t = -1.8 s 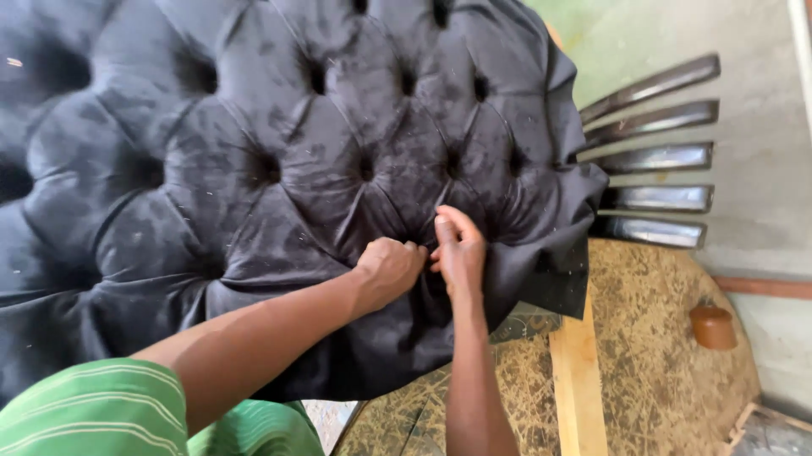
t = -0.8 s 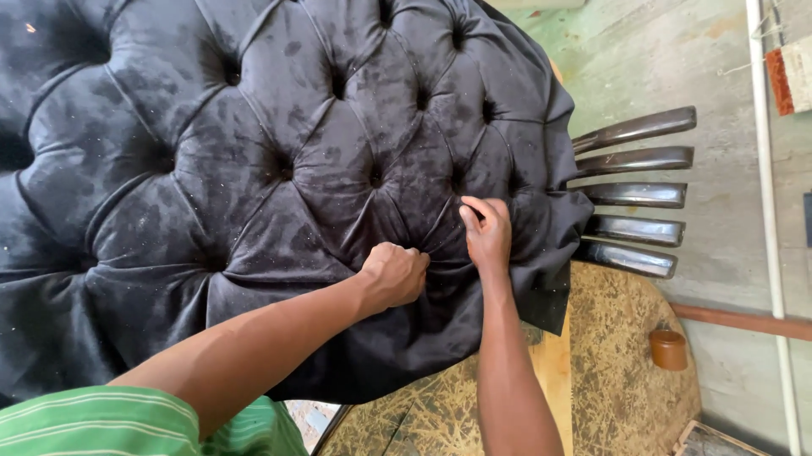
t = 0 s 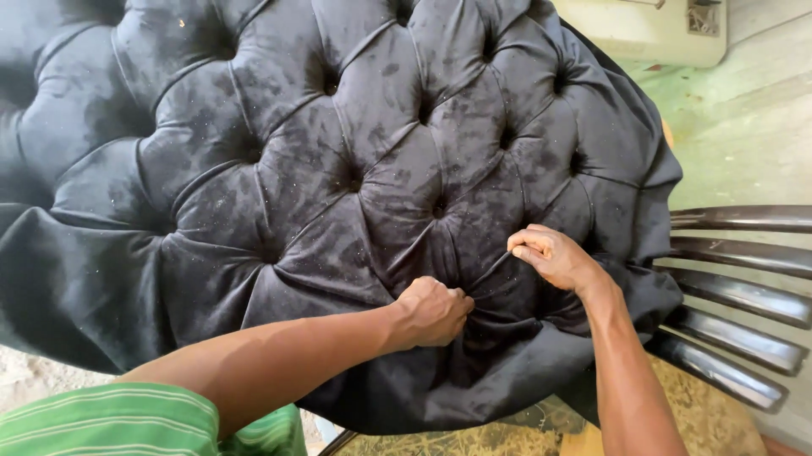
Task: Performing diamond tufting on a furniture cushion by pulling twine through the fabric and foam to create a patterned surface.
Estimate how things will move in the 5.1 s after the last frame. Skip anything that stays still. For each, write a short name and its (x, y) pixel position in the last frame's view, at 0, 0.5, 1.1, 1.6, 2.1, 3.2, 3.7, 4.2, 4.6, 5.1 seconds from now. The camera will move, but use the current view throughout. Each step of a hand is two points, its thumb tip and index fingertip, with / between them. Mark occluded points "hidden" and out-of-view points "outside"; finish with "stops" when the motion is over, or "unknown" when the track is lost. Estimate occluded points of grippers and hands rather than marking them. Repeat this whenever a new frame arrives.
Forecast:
left hand: (464, 317)/(461, 308) (456, 317)/(456, 306) (457, 316)/(453, 300) (435, 339)/(450, 324) (427, 352)/(441, 334) (375, 332)/(377, 309) (379, 307)/(371, 306) (418, 239)/(402, 250) (433, 246)/(421, 226) (399, 257)/(386, 260)
right hand: (513, 252)/(505, 251) (506, 236)/(518, 228) (452, 285)/(512, 244) (455, 302)/(510, 240) (459, 295)/(513, 243) (455, 296)/(512, 251) stops

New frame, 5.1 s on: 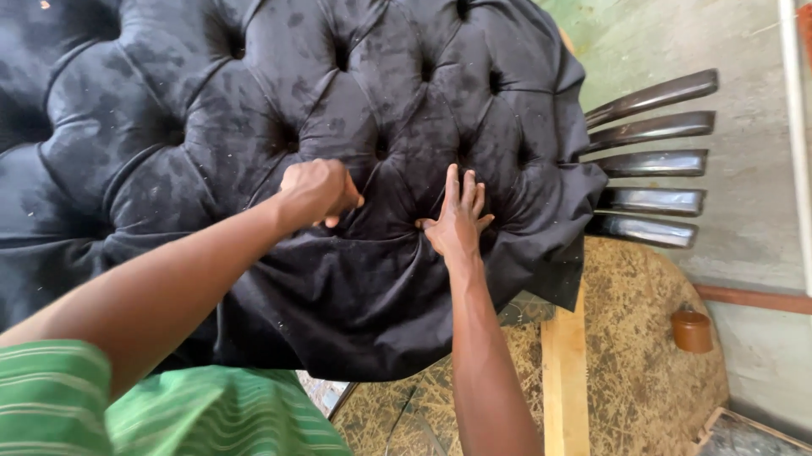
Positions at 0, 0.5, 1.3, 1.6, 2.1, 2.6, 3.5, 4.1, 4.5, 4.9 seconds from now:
left hand: (356, 199)/(345, 207) (345, 241)/(329, 241) (333, 242)/(323, 249) (333, 240)/(326, 247) (377, 180)/(368, 183) (392, 174)/(391, 175) (389, 167)/(391, 167) (389, 164)/(388, 160) (397, 167)/(397, 163) (402, 177)/(398, 177)

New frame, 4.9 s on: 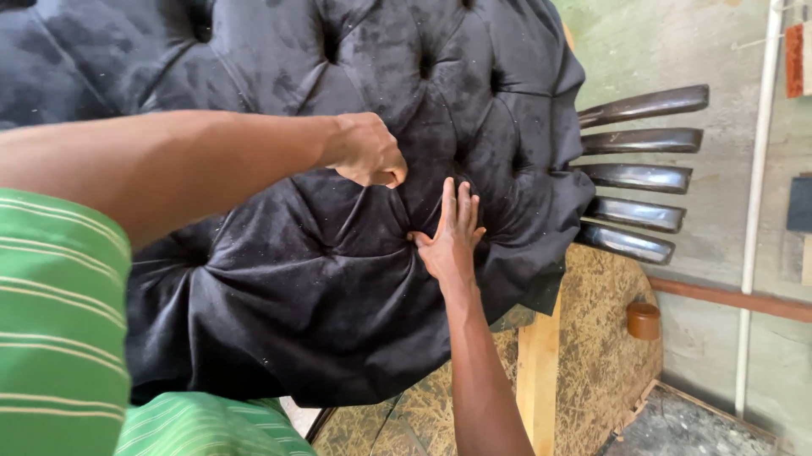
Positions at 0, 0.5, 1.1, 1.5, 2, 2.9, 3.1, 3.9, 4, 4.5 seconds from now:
smartphone: hidden hidden hidden hidden hidden hidden hidden (442, 429) (452, 434) (426, 413)
left hand: (396, 186)/(390, 184) (382, 167)/(379, 165) (380, 160)/(375, 159) (399, 205)/(400, 202) (417, 224)/(408, 214) (431, 230)/(453, 188) (431, 229)/(453, 187) (441, 240)/(464, 205) (447, 244)/(464, 203) (434, 238)/(465, 205)
right hand: (413, 238)/(451, 181) (417, 235)/(454, 182) (416, 237)/(454, 182) (415, 237)/(453, 182) (417, 237)/(453, 182) (452, 392)/(433, 334) outside/(401, 435) outside/(444, 451) outside/(451, 451) (428, 443)/(434, 435)

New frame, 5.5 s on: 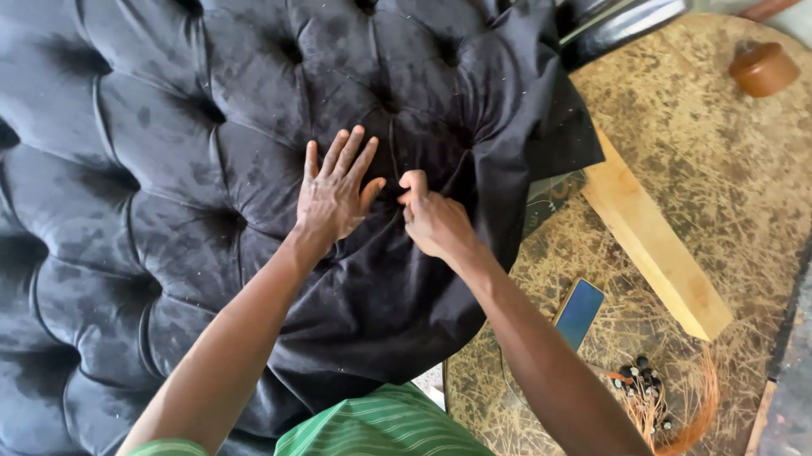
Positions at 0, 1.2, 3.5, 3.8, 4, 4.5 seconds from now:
left hand: (385, 181)/(375, 140) (388, 111)/(397, 112) unknown

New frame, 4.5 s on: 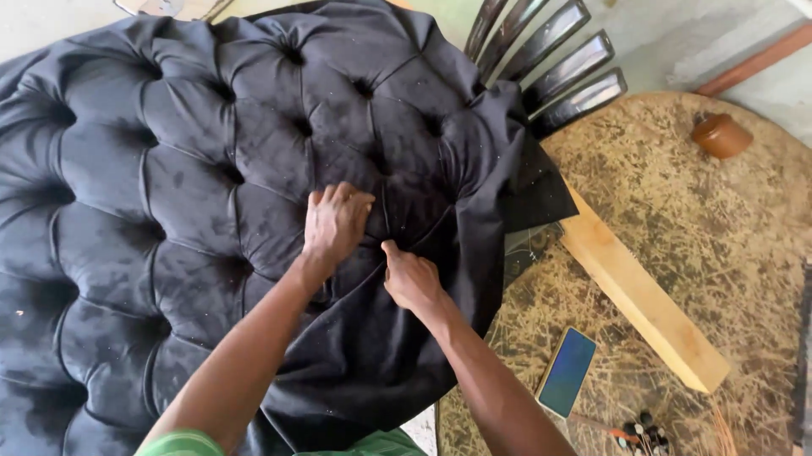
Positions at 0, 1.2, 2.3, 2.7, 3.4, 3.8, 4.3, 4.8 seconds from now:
left hand: (371, 205)/(372, 198) (390, 191)/(391, 191) (390, 189)/(391, 188) (393, 186)/(396, 182) (395, 195)/(398, 190) (392, 176)/(392, 178) stops
right hand: (394, 270)/(388, 241) (386, 206)/(390, 209) (388, 204)/(392, 207) (389, 204)/(400, 205) (394, 198)/(401, 205) (392, 192)/(401, 194) (394, 183)/(400, 184) (396, 182)/(401, 186)

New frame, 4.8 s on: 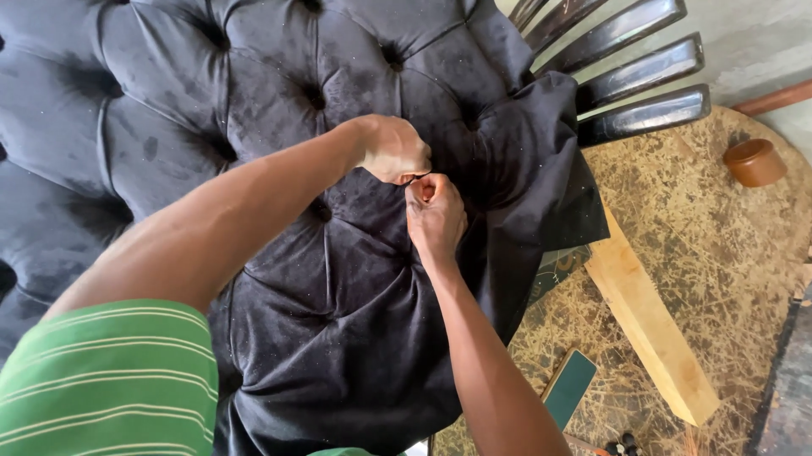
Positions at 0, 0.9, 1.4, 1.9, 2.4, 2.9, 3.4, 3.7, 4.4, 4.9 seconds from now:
left hand: (411, 178)/(409, 171) (415, 197)/(428, 191) (411, 214)/(417, 213) (405, 215)/(417, 221) (397, 216)/(413, 224) (404, 214)/(414, 235) (410, 213)/(418, 231) (390, 178)/(403, 152) (410, 205)/(398, 160) (417, 235)/(411, 196)
right hand: (415, 184)/(420, 188) (420, 235)/(426, 233) (412, 233)/(420, 236) (404, 258)/(415, 255) (408, 253)/(416, 257) (409, 265)/(410, 259) (414, 276)/(399, 255) (431, 289)/(404, 250) (413, 282)/(401, 257) (409, 283)/(399, 257)

